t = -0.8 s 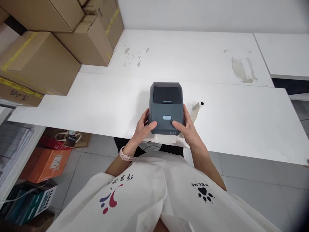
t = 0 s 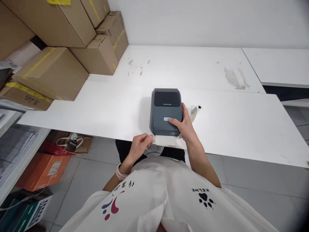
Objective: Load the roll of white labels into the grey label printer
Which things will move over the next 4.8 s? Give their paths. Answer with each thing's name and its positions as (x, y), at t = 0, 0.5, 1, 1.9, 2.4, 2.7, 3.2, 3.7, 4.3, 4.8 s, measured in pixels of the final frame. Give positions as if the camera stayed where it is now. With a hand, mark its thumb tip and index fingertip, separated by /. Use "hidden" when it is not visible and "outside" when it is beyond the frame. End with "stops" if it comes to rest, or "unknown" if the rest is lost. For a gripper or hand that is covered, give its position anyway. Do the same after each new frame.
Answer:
grey label printer: (166, 113) (167, 113) (169, 109) (167, 95) stops
large white label roll: (166, 112) (166, 112) (166, 112) (164, 107) (189, 96) (199, 85) (191, 91) stops
small white paper roll: (197, 109) (197, 109) (197, 109) (197, 109) (197, 109) (197, 109) (200, 108) (167, 104) (163, 112) (163, 113)
left hand: (152, 135)/(152, 144) (153, 128)/(149, 117) (148, 113)/(149, 100) (154, 112)/(153, 105) (154, 112)/(153, 105) (154, 112)/(153, 105) (153, 112)/(152, 105) (154, 112)/(153, 105) (158, 111)/(154, 104) (158, 112)/(154, 104)
right hand: (169, 117)/(182, 101) (176, 121)/(183, 108) (188, 109)/(191, 90) (161, 108)/(159, 94) (187, 109)/(179, 87) (194, 94)/(196, 79) (201, 110)/(200, 99) (169, 108)/(162, 104) (167, 127)/(162, 120) (160, 143)/(159, 123)

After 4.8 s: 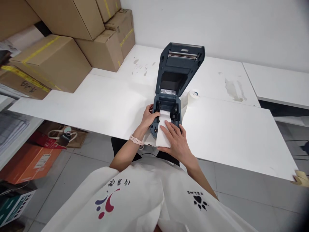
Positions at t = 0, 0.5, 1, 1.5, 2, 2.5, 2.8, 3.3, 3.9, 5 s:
grey label printer: (169, 97) (169, 96) (169, 101) (167, 116) (168, 115) (168, 115) (168, 116) (168, 115) (171, 102) (169, 98)
small white paper roll: (165, 115) (166, 116) (166, 116) (166, 116) (166, 116) (166, 116) (166, 116) (166, 116) (166, 116) (203, 116)
left hand: (159, 114)/(156, 105) (161, 116)/(155, 109) (163, 135)/(151, 118) (156, 141)/(150, 124) (161, 112)/(156, 100) (154, 136)/(155, 147) (168, 141)/(159, 150) (150, 127)/(149, 118) (159, 109)/(155, 99) (155, 113)/(155, 103)
right hand: (158, 145)/(160, 125) (162, 145)/(162, 130) (211, 51)/(186, 46) (174, 112)/(169, 107) (170, 113)/(170, 99) (173, 120)/(184, 106) (173, 120)/(184, 106) (171, 120)/(181, 105) (198, 88)/(209, 68) (201, 120)/(199, 114)

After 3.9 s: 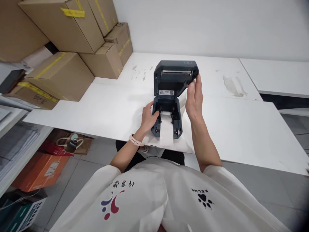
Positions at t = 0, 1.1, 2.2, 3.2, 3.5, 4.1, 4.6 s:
large white label roll: (191, 96) (191, 96) hidden (164, 110) stops
small white paper roll: (166, 115) (201, 113) hidden (194, 110) stops
left hand: (158, 110)/(154, 101) (155, 115)/(154, 105) (155, 115)/(155, 104) (156, 114)/(154, 105) (157, 114)/(155, 105) (157, 114)/(155, 105) (162, 130)/(153, 118)
right hand: (192, 86)/(200, 67) (200, 117)/(198, 111) unknown

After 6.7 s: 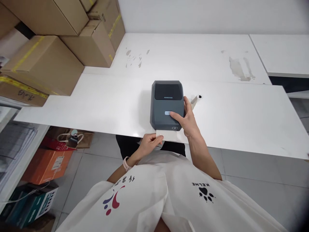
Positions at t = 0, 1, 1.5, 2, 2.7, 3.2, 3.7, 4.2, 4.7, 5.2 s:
grey label printer: (167, 106) (170, 100) (167, 86) stops
large white label roll: (165, 103) (165, 103) (165, 103) (162, 102) (203, 73) (196, 81) stops
small white paper roll: (198, 98) (198, 98) (198, 98) (198, 98) (198, 98) (199, 99) (164, 98) (162, 106) (164, 107) (167, 111)
left hand: (162, 135)/(160, 145) (148, 105)/(146, 88) (155, 107)/(153, 95) (155, 108)/(155, 95) (153, 107)/(153, 95) (154, 108)/(153, 95) (154, 107)/(153, 95) (157, 106)/(154, 95) (161, 106)/(153, 97) (165, 127)/(150, 110)
right hand: (170, 113)/(184, 96) (194, 100)/(198, 80) (186, 49)/(203, 21) (162, 108)/(158, 95) (193, 81)/(200, 65) (197, 102)/(198, 92) (164, 101)/(159, 97) (166, 121)/(161, 117) (163, 138)/(162, 120) (218, 10)/(188, 17)

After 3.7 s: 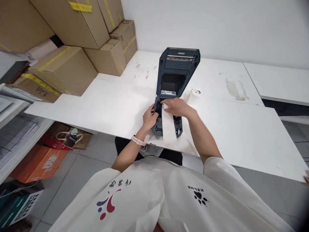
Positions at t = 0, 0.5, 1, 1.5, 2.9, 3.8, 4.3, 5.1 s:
grey label printer: (170, 97) (170, 97) (170, 96) (169, 97) (168, 114) (171, 109) (170, 97) (170, 97)
small white paper roll: (166, 106) (165, 112) (166, 112) (168, 115) (168, 115) (168, 115) (168, 115) (204, 112)
left hand: (156, 114)/(157, 103) (159, 113)/(157, 103) (162, 113)/(156, 104) (165, 132)/(152, 116) (167, 139)/(164, 147) (150, 112)/(154, 103) (162, 112)/(157, 99) (161, 111)/(151, 96)
right hand: (166, 109)/(162, 105) (166, 127)/(162, 123) (162, 143)/(162, 125) (213, 45)/(191, 45) (176, 120)/(184, 108) (194, 112)/(194, 99) (188, 87)/(186, 79) (200, 117)/(197, 111)

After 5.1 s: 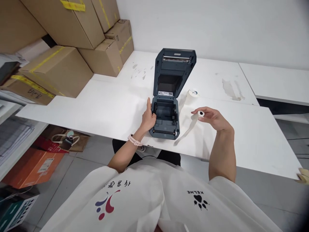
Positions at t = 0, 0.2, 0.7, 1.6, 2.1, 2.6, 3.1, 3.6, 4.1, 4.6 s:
grey label printer: (167, 99) (166, 99) (167, 98) (167, 97) (166, 98) (166, 98) (167, 112) (166, 116) stops
large white label roll: (192, 96) (192, 96) (193, 95) (162, 111) (164, 111) (164, 111) hidden hidden hidden hidden
small white paper roll: (200, 114) (197, 110) stops
left hand: (158, 112)/(148, 98) (157, 114)/(148, 98) (155, 115)/(149, 98) (154, 116)/(150, 99) (154, 114)/(154, 103) (162, 131)/(148, 116) (146, 127)/(143, 117) (156, 125)/(147, 115) (153, 134)/(151, 138) (156, 139)/(152, 151)
right hand: (197, 118)/(194, 113) (193, 114)/(193, 105) (188, 98)/(193, 87) (161, 117)/(158, 108) (159, 134)/(156, 125) (194, 85)/(191, 76) (194, 100)/(173, 99) (171, 125)/(183, 111) (171, 124)/(182, 111) (169, 121)/(182, 106)

